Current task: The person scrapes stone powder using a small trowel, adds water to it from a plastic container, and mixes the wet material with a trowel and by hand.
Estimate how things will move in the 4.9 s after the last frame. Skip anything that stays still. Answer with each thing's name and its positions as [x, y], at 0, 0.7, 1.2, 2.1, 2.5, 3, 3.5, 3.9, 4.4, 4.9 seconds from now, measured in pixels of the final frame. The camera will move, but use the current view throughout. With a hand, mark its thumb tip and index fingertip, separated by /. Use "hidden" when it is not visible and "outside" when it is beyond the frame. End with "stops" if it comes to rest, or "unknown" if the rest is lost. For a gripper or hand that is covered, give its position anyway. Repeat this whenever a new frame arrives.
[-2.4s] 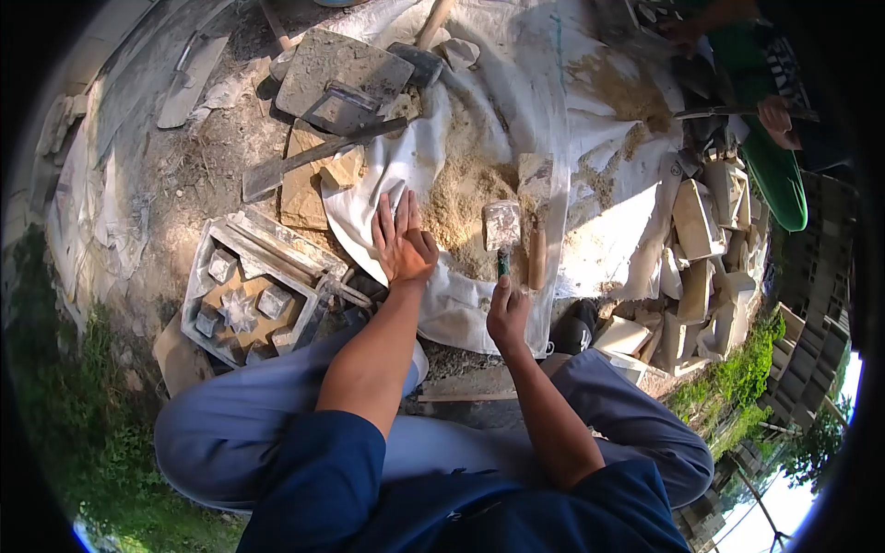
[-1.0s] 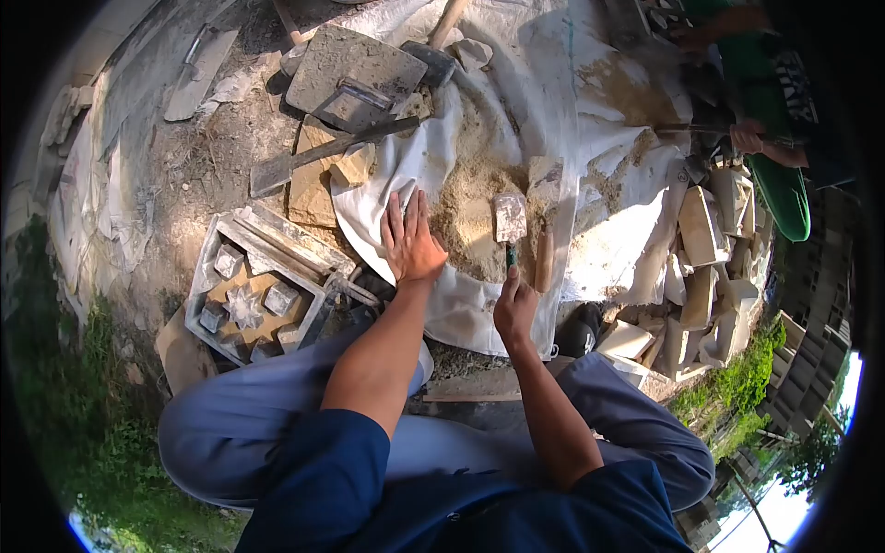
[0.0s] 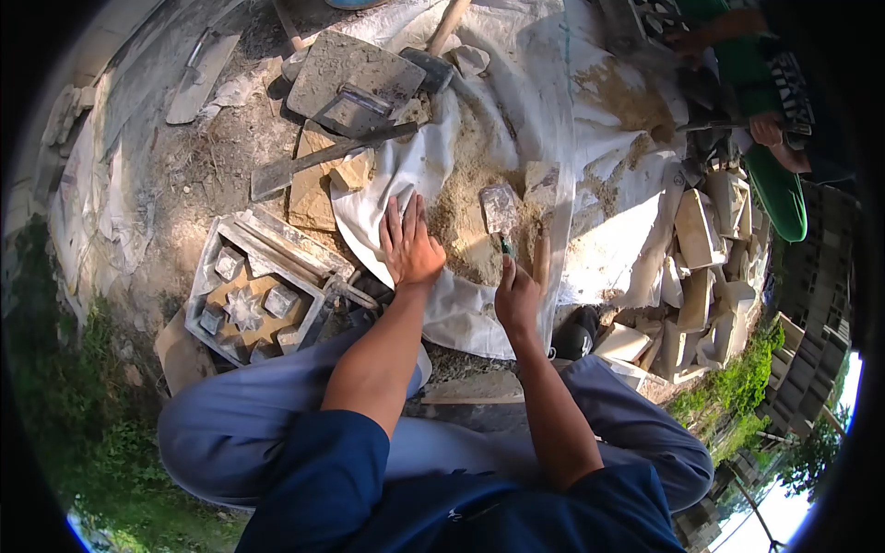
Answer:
small green-handled scraper trowel: [501, 221] [458, 204] [481, 202] [493, 236] [527, 305] [515, 240] [511, 237] [509, 232] [506, 234] [485, 230]
wooden-handled trowel: [541, 206] [541, 206] [541, 206] [541, 206] [541, 206] [541, 206] [541, 206] [543, 210] [549, 239] [538, 246]
right hand: [503, 257]/[503, 284] [476, 236]/[482, 260] [488, 240]/[488, 257] [509, 269]/[512, 292] [536, 334]/[534, 354] [523, 276]/[534, 278] [542, 270]/[551, 263] [533, 280]/[548, 270] [546, 281]/[537, 292] [519, 304]/[527, 300]

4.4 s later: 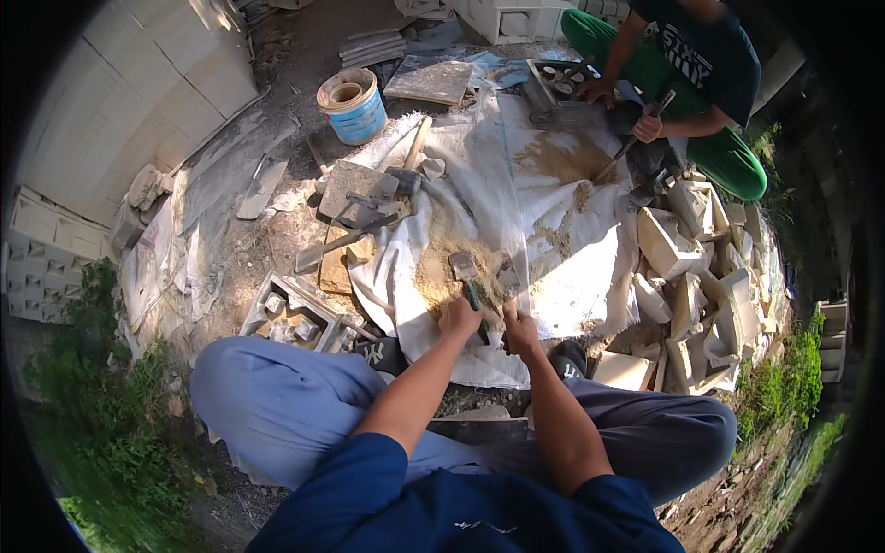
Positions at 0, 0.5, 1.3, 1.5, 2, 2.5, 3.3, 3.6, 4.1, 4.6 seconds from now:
small green-handled scraper trowel: [466, 278] [452, 280] [430, 297] [431, 293] [438, 296] [450, 296] [415, 279] stops
wooden-handled trowel: [507, 281] [499, 287] [459, 294] [466, 288] [469, 288] [487, 291] [506, 311] [521, 314] [497, 291] [489, 273]
left hand: [481, 308]/[465, 308] [451, 310]/[441, 309] [419, 303]/[425, 321] [419, 301]/[425, 320] [428, 318]/[420, 317] [429, 313]/[421, 305] [416, 299]/[410, 317] [420, 308]/[413, 316] [427, 313]/[413, 322] [422, 301]/[420, 325]
right hand: [503, 307]/[503, 322] [484, 329]/[496, 330] [488, 322]/[482, 302] [494, 318]/[488, 298] [489, 316]/[493, 298] [507, 318]/[510, 304] [496, 323]/[502, 329] [514, 330]/[500, 343] [486, 307]/[473, 325] [483, 289]/[481, 315]

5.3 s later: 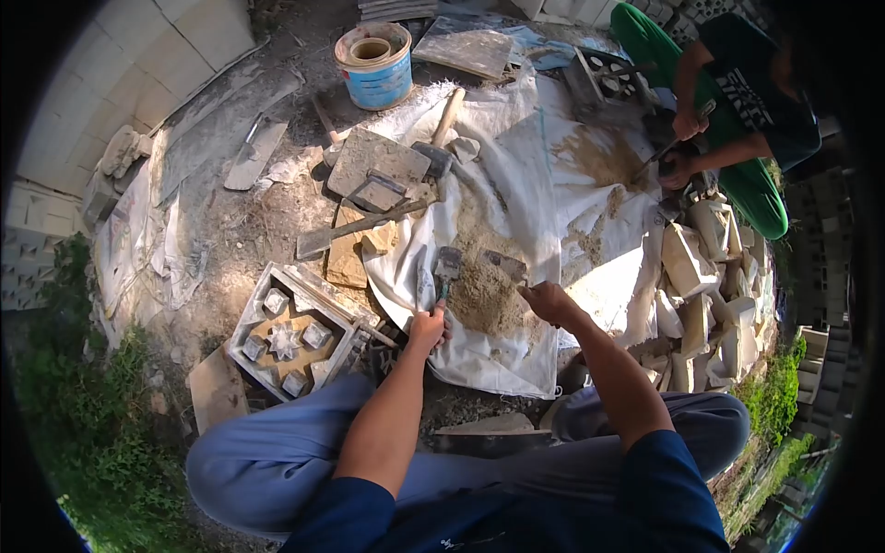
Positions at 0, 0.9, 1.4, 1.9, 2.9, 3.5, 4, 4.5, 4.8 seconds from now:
small green-handled scraper trowel: [447, 272] [445, 275] [448, 297] [454, 317] [458, 317] [439, 315] [453, 319] [440, 312] [437, 308]
wooden-handled trowel: [509, 270] [521, 312] [508, 276] [514, 228] [515, 308] [531, 297] [542, 269] [490, 306] [518, 283]
left hand: [443, 299]/[445, 326] [444, 301]/[437, 318] [451, 328]/[439, 341] [465, 345]/[458, 358] [467, 344]/[464, 351] [446, 346]/[440, 350] [463, 347]/[457, 350] [453, 341]/[448, 348] [445, 338]/[441, 345]
right hand: [520, 285]/[537, 308] [508, 326]/[500, 348] [505, 302]/[510, 317] [522, 249]/[527, 255] [505, 323]/[507, 340] [524, 320]/[528, 334] [541, 290]/[546, 298] [497, 316]/[502, 333] [515, 310]/[525, 313]

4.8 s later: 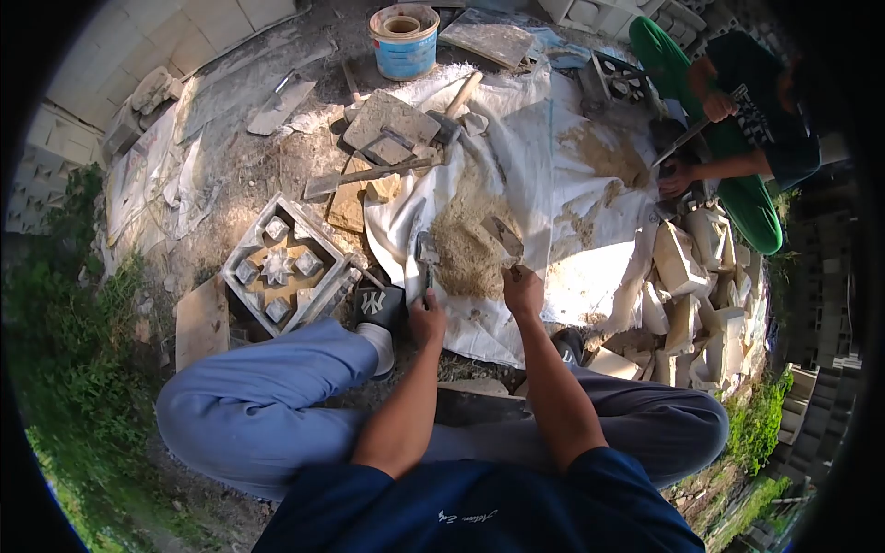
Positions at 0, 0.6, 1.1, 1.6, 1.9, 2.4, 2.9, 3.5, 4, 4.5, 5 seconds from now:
small green-handled scraper trowel: [427, 259] [444, 234] [451, 214] [450, 213] [451, 206] [461, 210] [461, 206] [457, 203] [461, 214] [467, 220] [474, 226]
wooden-handled trowel: [507, 243] [518, 228] [517, 221] [513, 223] [515, 223] [514, 222] [511, 217] stops
left hand: [431, 288]/[426, 297] [444, 266]/[436, 276] [442, 239]/[432, 247] [434, 233]/[422, 236] [437, 229]/[423, 236] [445, 225]/[430, 231] [444, 225]/[429, 234] [443, 226]/[427, 234] [446, 230]/[430, 239] [452, 236]/[434, 245] [455, 241]/[435, 247]
right hand: [501, 268]/[510, 274] [505, 249]/[508, 259] [507, 246]/[509, 255] [500, 247]/[502, 257] [502, 248]/[504, 253] [501, 248]/[503, 257] [502, 243]/[504, 252] [503, 231]/[504, 244] [505, 230]/[508, 240] [499, 232]/[503, 241] [499, 236]/[501, 246]

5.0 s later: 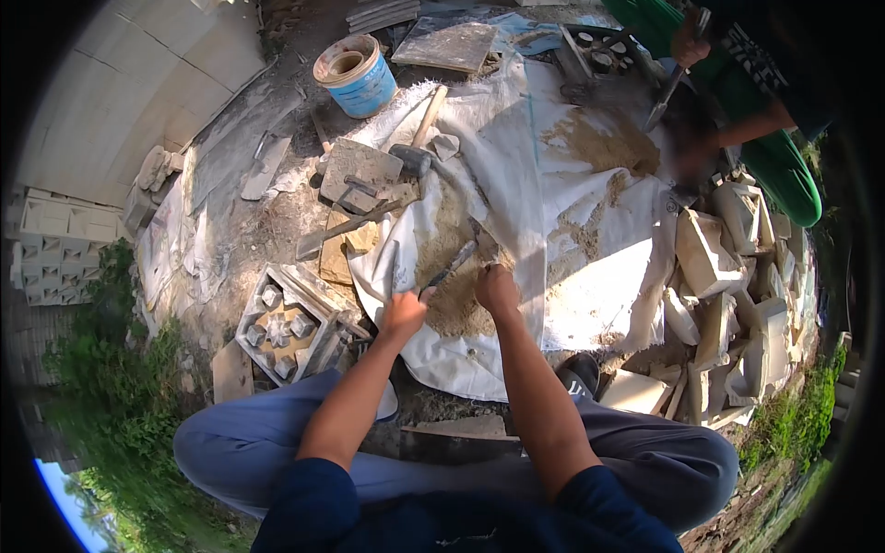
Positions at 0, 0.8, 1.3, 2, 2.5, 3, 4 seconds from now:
small green-handled scraper trowel: [454, 264] [468, 268] [447, 258] [420, 262] [439, 258] [428, 266] [395, 291]
wooden-handled trowel: [487, 245] [494, 250] [493, 249] [490, 248] [489, 248] [488, 251] [423, 284]
left hand: [432, 286]/[418, 292] [444, 294]/[430, 299] [428, 290]/[417, 299] [409, 294]/[399, 305] [429, 279]/[417, 291] [419, 298]/[413, 308] [400, 319]/[406, 329]
right hand: [481, 270]/[488, 278] [489, 276]/[495, 287] [489, 275]/[496, 282] [488, 275]/[497, 282] [490, 274]/[498, 280] [485, 275]/[494, 282] [439, 299]/[451, 300]

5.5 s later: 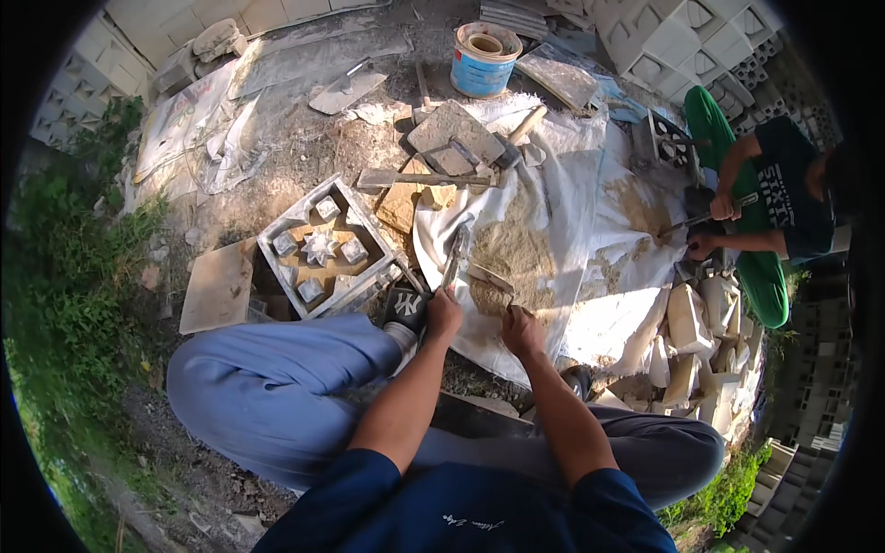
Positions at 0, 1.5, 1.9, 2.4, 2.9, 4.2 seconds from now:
wooden-handled trowel: [494, 282] [529, 290] [544, 292] [544, 286] [550, 274] [522, 288]
right hand: [506, 312]/[509, 311] [532, 317]/[535, 322] [530, 321]/[537, 322] [534, 317]/[541, 320] [530, 304]/[541, 300] [512, 323]/[520, 322]

